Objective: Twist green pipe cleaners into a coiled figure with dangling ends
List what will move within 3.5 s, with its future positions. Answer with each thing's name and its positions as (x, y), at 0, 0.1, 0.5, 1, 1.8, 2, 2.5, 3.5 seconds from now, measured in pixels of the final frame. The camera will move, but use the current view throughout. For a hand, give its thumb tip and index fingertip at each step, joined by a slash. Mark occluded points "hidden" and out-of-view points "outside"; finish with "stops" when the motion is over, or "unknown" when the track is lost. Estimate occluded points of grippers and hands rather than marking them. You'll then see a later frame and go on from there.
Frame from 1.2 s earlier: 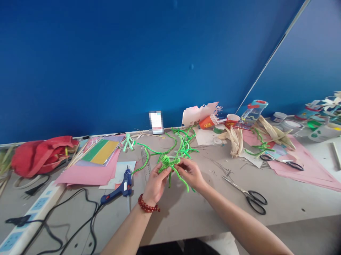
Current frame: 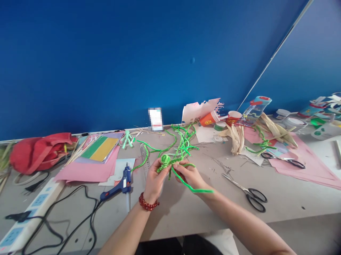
green pipe cleaner figure: (168, 162) (167, 162) (162, 158) (166, 160) (172, 163) (173, 165) (170, 161) (168, 164)
left hand: (171, 165)/(168, 162) (170, 164)/(167, 162) (167, 161)/(162, 160) (170, 164)/(166, 162) (176, 168)/(175, 164) (177, 169)/(177, 164) (173, 166)/(173, 161) (172, 167)/(170, 162)
right hand: (174, 165)/(177, 172) (173, 167)/(176, 171) (178, 175)/(173, 166) (174, 168)/(173, 168) (174, 166)/(178, 166) (176, 164)/(179, 163) (174, 168)/(174, 158) (174, 169)/(176, 174)

